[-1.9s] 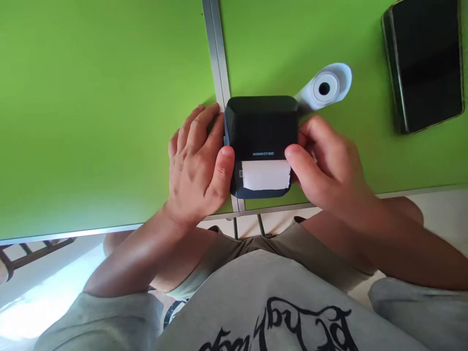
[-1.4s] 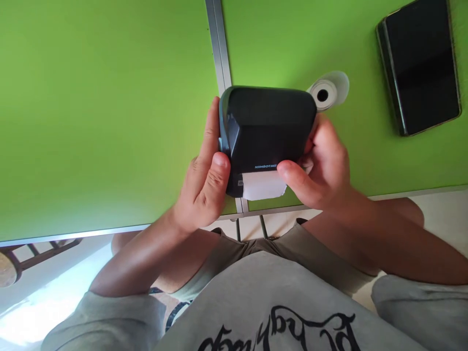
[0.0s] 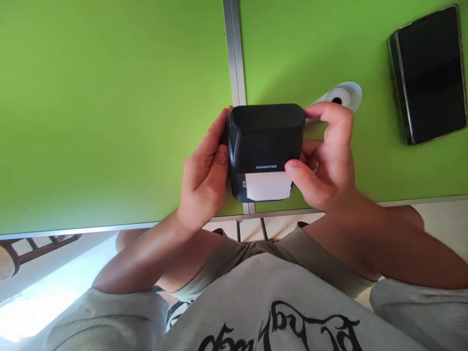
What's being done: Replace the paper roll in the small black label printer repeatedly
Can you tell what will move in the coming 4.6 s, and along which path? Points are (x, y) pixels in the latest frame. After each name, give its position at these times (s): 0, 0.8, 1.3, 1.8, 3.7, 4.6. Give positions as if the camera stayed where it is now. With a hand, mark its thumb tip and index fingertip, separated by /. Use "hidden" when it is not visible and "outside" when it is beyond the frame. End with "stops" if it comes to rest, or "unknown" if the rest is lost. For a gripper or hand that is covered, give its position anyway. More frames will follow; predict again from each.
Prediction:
left hand: (229, 147)/(231, 109) (247, 188)/(238, 141) (269, 207)/(236, 135) (268, 212)/(229, 137) (267, 205)/(240, 143) (270, 203)/(237, 146)
right hand: (279, 167)/(297, 120) (284, 159)/(290, 110) (284, 159)/(289, 109) (282, 159)/(289, 111) (279, 168)/(294, 111) (278, 123)/(273, 129)

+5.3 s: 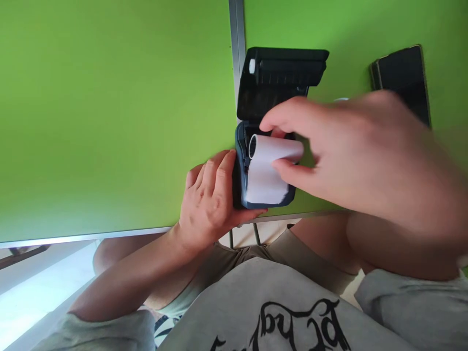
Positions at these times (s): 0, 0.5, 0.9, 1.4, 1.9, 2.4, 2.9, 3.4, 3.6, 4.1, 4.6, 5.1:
white paper roll with narrow core: (328, 117) (328, 117) (328, 117) (328, 117) (322, 121) (318, 122) (320, 111) (289, 140) (273, 140) (272, 140) (266, 159) (268, 162)
thin white paper roll with wide black core: (274, 152) (419, 66) (373, 65) (372, 75) stops
left hand: (267, 207)/(238, 152) (270, 213)/(239, 150) (268, 206)/(238, 150) (268, 208)/(239, 150) (268, 208)/(239, 149) (269, 209)/(240, 148) (270, 208)/(239, 149) (272, 209)/(239, 150) (269, 208)/(239, 152) (268, 207)/(239, 152) (263, 206)/(250, 153) (258, 203)/(263, 177)
right hand: (288, 145)/(273, 133) (447, 54)/(428, 22) (366, 79)/(392, 40) (391, 110)/(410, 58) (306, 124)/(305, 110) (305, 127)/(304, 90) (301, 128)/(344, 68) (279, 162)/(288, 114) (267, 157)/(277, 144) (272, 147)/(274, 146) (272, 175)/(277, 178) (311, 132)/(305, 125)

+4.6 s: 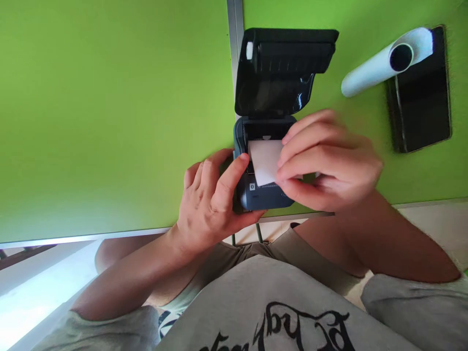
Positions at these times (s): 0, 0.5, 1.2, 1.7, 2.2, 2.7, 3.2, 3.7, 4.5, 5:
white paper roll with narrow core: (266, 159) (269, 162) hidden hidden hidden hidden hidden hidden (273, 150) (268, 159)
left hand: (264, 207)/(249, 153) (258, 204)/(264, 178) (253, 203)/(263, 186) (257, 204)/(261, 163) (260, 204)/(256, 163) (266, 209)/(234, 146) (265, 212)/(237, 144) (265, 210)/(238, 144) (264, 209)/(235, 146) (268, 214)/(233, 148)
right hand: (273, 177)/(278, 180) (316, 130)/(310, 122) (344, 118)/(321, 86) (274, 159)/(276, 119) (274, 160)/(259, 145) (282, 144)/(270, 125) (305, 129)/(286, 98) (280, 158)/(275, 103) (333, 108)/(352, 125) (266, 151)/(266, 146)

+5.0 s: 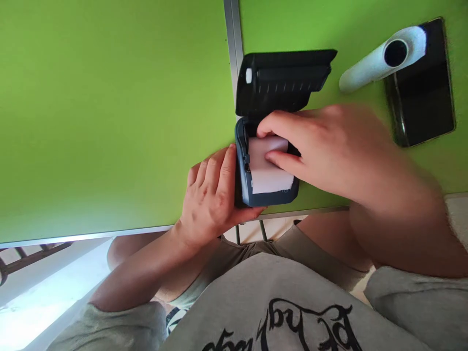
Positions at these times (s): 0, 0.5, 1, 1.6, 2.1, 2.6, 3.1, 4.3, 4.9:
white paper roll with narrow core: (268, 156) (361, 79) (338, 91) (325, 98) (326, 98) (325, 100) (326, 103) (324, 99) (324, 99)
thin white paper roll with wide black core: (381, 60) (381, 60) (381, 60) (381, 60) (381, 60) (381, 60) (381, 60) (381, 60) (365, 66)
right hand: (266, 148)/(266, 143) (322, 111)/(318, 81) unknown

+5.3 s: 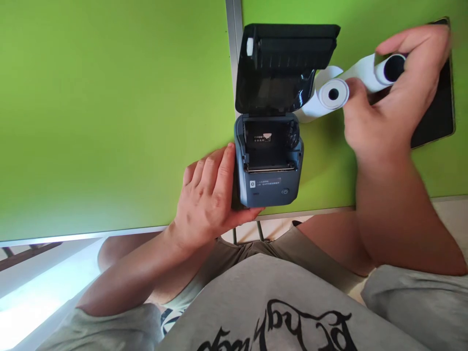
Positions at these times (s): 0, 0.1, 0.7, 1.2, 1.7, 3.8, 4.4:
thin white paper roll with wide black core: (374, 72) (377, 76) (370, 88) (371, 80) (371, 80) (296, 155) (277, 147)
right hand: (352, 90)/(372, 53) (351, 88)/(381, 46) (330, 86)/(352, 89) (348, 85)/(372, 51) (344, 92)/(362, 62) (293, 171)/(306, 164) (277, 154)/(277, 163)

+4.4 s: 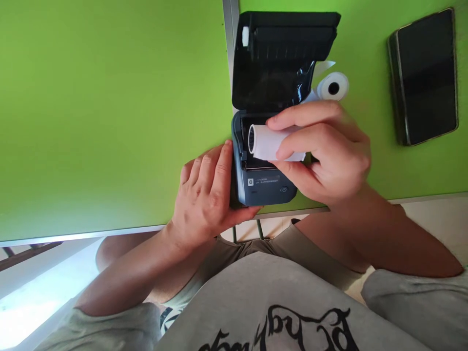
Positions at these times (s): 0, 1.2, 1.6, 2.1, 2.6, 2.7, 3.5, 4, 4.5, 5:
thin white paper roll with wide black core: (274, 142) (264, 154) (270, 161) (270, 162) hidden hidden hidden hidden hidden hidden
left hand: (265, 209)/(229, 144) (260, 205)/(260, 156) (255, 203)/(265, 177) (255, 202)/(266, 179) (255, 202)/(266, 171) (257, 203)/(261, 161) (257, 200)/(254, 159) (263, 206)/(230, 144) (265, 209)/(230, 141) (261, 207)/(231, 142)
right hand: (275, 151)/(275, 160) (263, 181)/(272, 180) (311, 152)/(314, 151) (329, 119)/(355, 33) (301, 138)/(317, 170) (286, 146)/(319, 175) (275, 152)/(308, 177) (279, 156)/(315, 171) stops

